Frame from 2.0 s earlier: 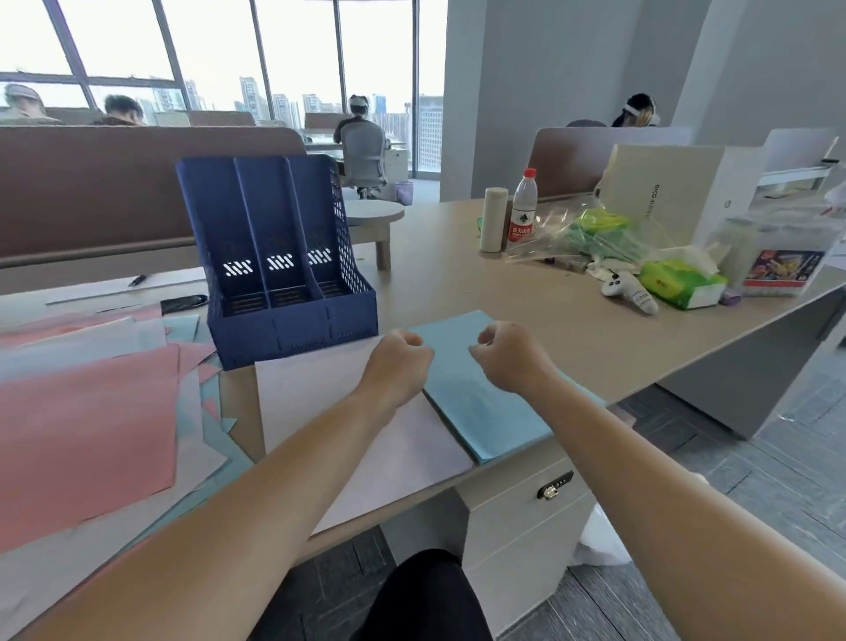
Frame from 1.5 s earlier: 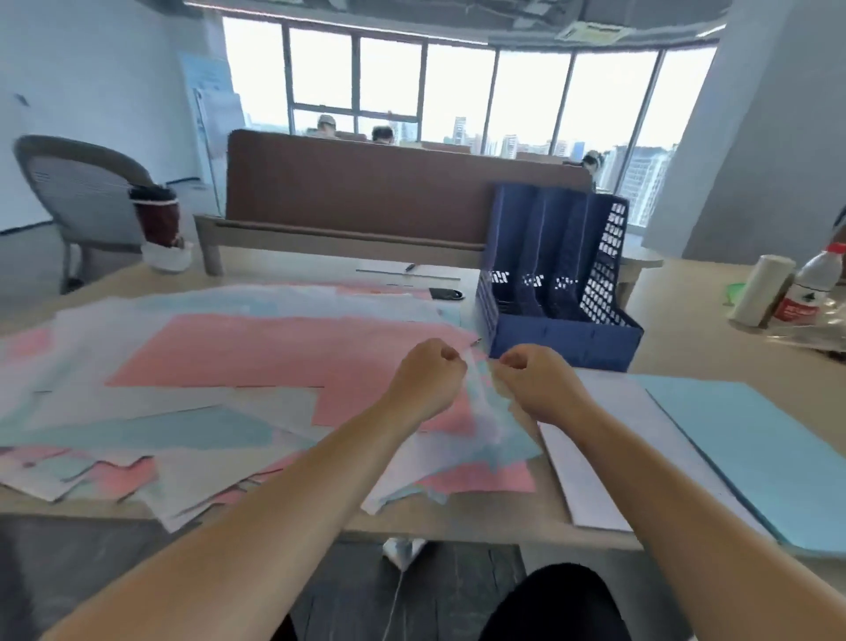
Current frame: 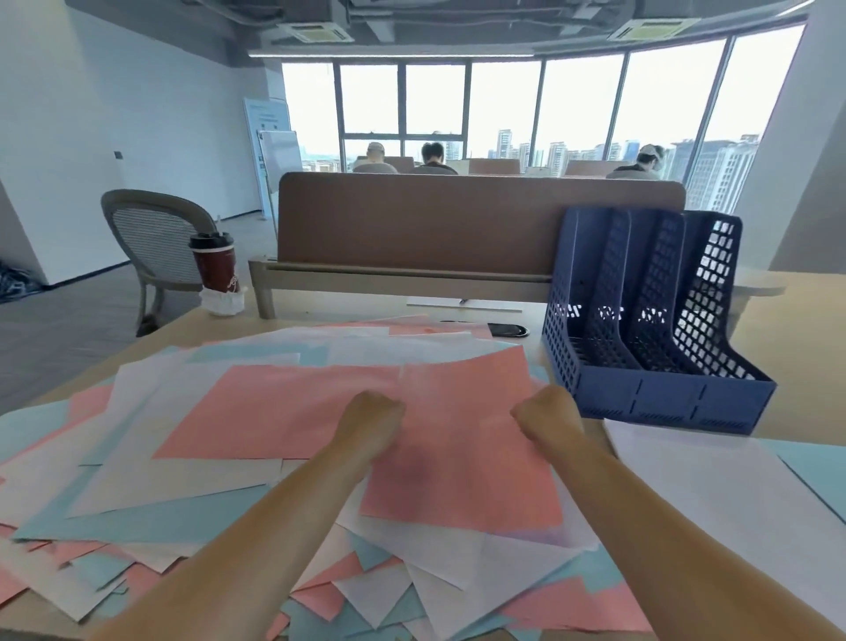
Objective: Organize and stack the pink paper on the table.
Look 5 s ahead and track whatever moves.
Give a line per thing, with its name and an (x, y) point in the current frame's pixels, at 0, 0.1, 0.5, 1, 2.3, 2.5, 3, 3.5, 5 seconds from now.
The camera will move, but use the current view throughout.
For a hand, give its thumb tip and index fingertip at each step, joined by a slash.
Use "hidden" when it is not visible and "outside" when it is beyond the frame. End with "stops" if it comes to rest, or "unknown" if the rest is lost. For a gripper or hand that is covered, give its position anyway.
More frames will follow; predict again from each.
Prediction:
pink paper sheets: (463, 443) (468, 441) (469, 405) (304, 418) (338, 437) (327, 413) (214, 416) (77, 466) (89, 474)
stack of white paper sheets: hidden hidden hidden hidden hidden (401, 487) (401, 487) (401, 487) (366, 441)
right hand: (531, 414)/(530, 417) (545, 413)/(537, 418) (522, 379)/(518, 389) (349, 374)/(353, 385) (400, 415)/(408, 411) (402, 406)/(398, 413) (292, 397)/(295, 407) (149, 439)/(195, 421) (412, 390)/(408, 397)

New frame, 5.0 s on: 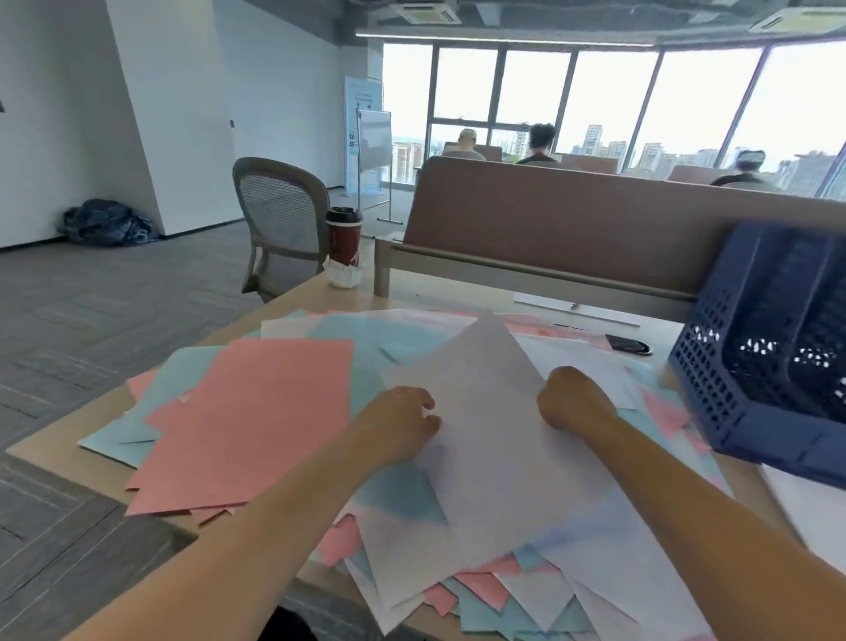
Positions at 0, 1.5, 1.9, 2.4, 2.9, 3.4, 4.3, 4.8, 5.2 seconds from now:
stack of white paper sheets: (496, 436) (548, 492) (538, 423) (535, 428) (536, 432) (534, 421) (522, 425) (522, 422) (528, 436)
left hand: (432, 409)/(426, 396) (459, 420)/(437, 396) (468, 374)/(448, 355) (454, 362)/(448, 373) (457, 367)/(454, 371) (480, 374)/(463, 357) (502, 398)/(477, 368) (502, 395)/(471, 373) (499, 392)/(472, 372)
right hand: (553, 395)/(551, 401) (578, 423)/(589, 433) (575, 365)/(576, 369) (561, 364)/(567, 369) (568, 362)/(573, 369) (550, 348)/(556, 359) (509, 354)/(530, 351) (507, 362)/(533, 355) (518, 376)/(545, 363)

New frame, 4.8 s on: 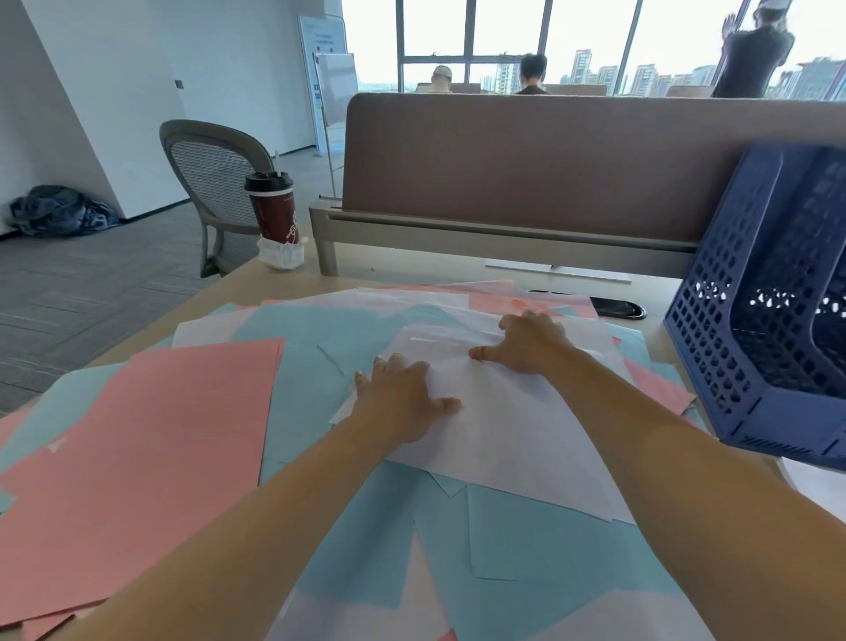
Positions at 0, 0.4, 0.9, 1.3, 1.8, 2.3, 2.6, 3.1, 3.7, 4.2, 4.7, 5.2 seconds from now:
stack of white paper sheets: (492, 416) (499, 435) (490, 519) (466, 555) (464, 480) (477, 331) (477, 367) (483, 358) outside outside outside outside
left hand: (458, 396)/(425, 367) (455, 392)/(425, 367) (433, 437)/(403, 413) (398, 449)/(367, 422) (387, 398)/(332, 385) (385, 311)/(385, 307) (411, 419)/(410, 392) (440, 434)/(431, 404) (747, 468)/(753, 455) outside outside outside
right hand: (467, 348)/(502, 335) (480, 366)/(514, 345) (515, 413)/(556, 417) (495, 445)/(531, 449) (532, 412)/(521, 398) (565, 309)/(558, 286) (515, 414)/(520, 393) (526, 415)/(530, 402) outside outside outside outside

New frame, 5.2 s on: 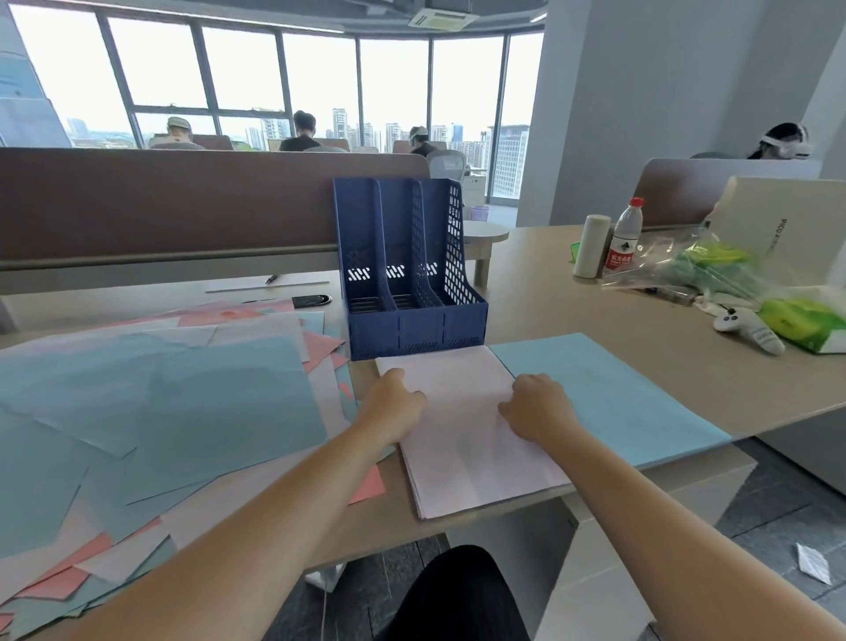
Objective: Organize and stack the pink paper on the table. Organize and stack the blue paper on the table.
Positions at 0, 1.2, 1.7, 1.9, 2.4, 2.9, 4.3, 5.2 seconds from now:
stack of white paper sheets: (465, 426) (471, 384) stops
stack of light blue paper sheets: (218, 416) (218, 416) (209, 409) (170, 404) (68, 401) (74, 401) (105, 459) (141, 450)
left hand: (415, 394)/(398, 365) (184, 392)/(189, 390) (151, 403)/(160, 402) (113, 408)/(123, 399) (13, 419)/outside (20, 411)/(34, 403) (50, 458)/(51, 462) (80, 428)/(91, 432)
right hand: (508, 399)/(519, 393) (277, 367)/(290, 371) (261, 369)/(277, 378) (236, 365)/(251, 365) (178, 362)/(196, 362) (176, 367)/(196, 364) (215, 394)/(227, 399) (250, 377)/(254, 383)

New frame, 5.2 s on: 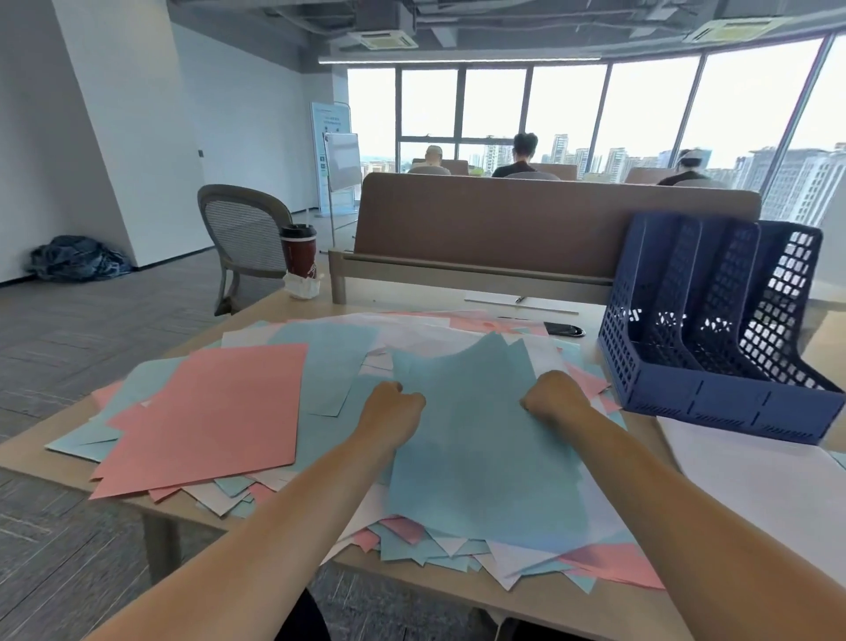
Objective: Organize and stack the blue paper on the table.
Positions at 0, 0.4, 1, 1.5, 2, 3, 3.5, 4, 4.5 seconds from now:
pink paper sheets: (215, 414) (215, 414) (215, 414) (215, 414) (215, 414) (215, 414) (215, 414) (240, 396) (298, 395)
stack of light blue paper sheets: (478, 443) (506, 398) (370, 388) (296, 396) (297, 409) (278, 409) (281, 409) (353, 404) (423, 414)
left hand: (424, 402)/(420, 405) (439, 381)/(427, 395) (309, 378)/(321, 369) (234, 383)/(243, 374) (227, 398)/(235, 396) (207, 393)/(215, 390) (211, 393)/(220, 393) (286, 395)/(298, 379) (356, 403)/(372, 400)
right hand: (536, 398)/(538, 404) (567, 373)/(559, 377) (423, 361)/(421, 373) (351, 369)/(360, 377) (364, 366)/(361, 372) (354, 387)/(355, 382) (365, 370)/(362, 374) (453, 367)/(452, 373) (500, 386)/(496, 390)

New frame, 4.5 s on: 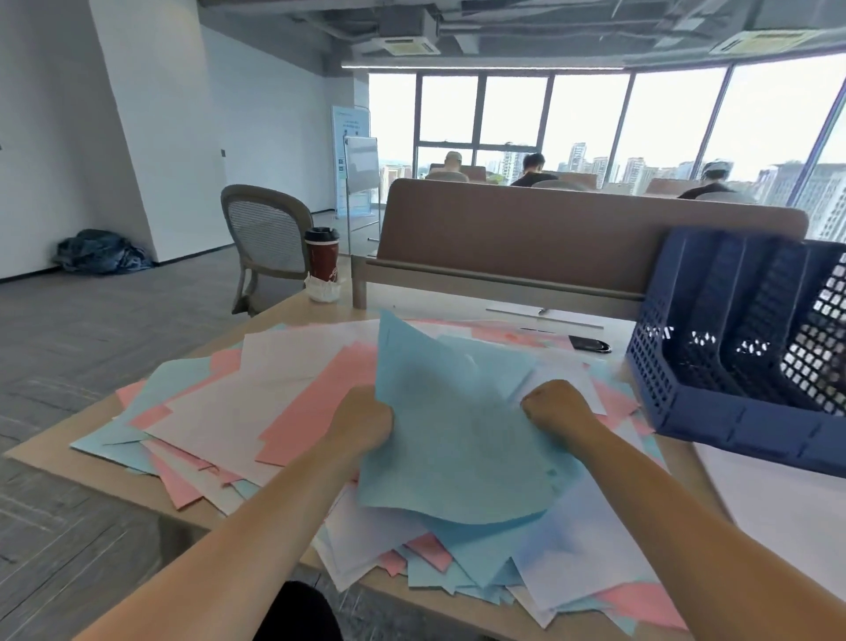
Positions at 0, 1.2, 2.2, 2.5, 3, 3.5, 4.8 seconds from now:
stack of light blue paper sheets: (449, 430) (459, 424) (457, 400) (466, 418) (471, 461) (445, 434) (452, 428)
light blue paper sheet: (492, 542) (492, 542) (492, 542) (492, 542) (492, 542) (492, 542) (565, 331)
left hand: (382, 416)/(397, 413) (395, 400)/(413, 396) (403, 386)/(424, 378) (403, 400)/(423, 398) (408, 406)/(411, 416) (383, 422)/(401, 406) (398, 412)/(405, 402)
right hand: (529, 403)/(525, 407) (511, 374)/(507, 373) (555, 284)/(542, 291) (501, 284)/(503, 301) (442, 389)/(438, 374) (519, 410)/(518, 408) (622, 288)/(606, 300)

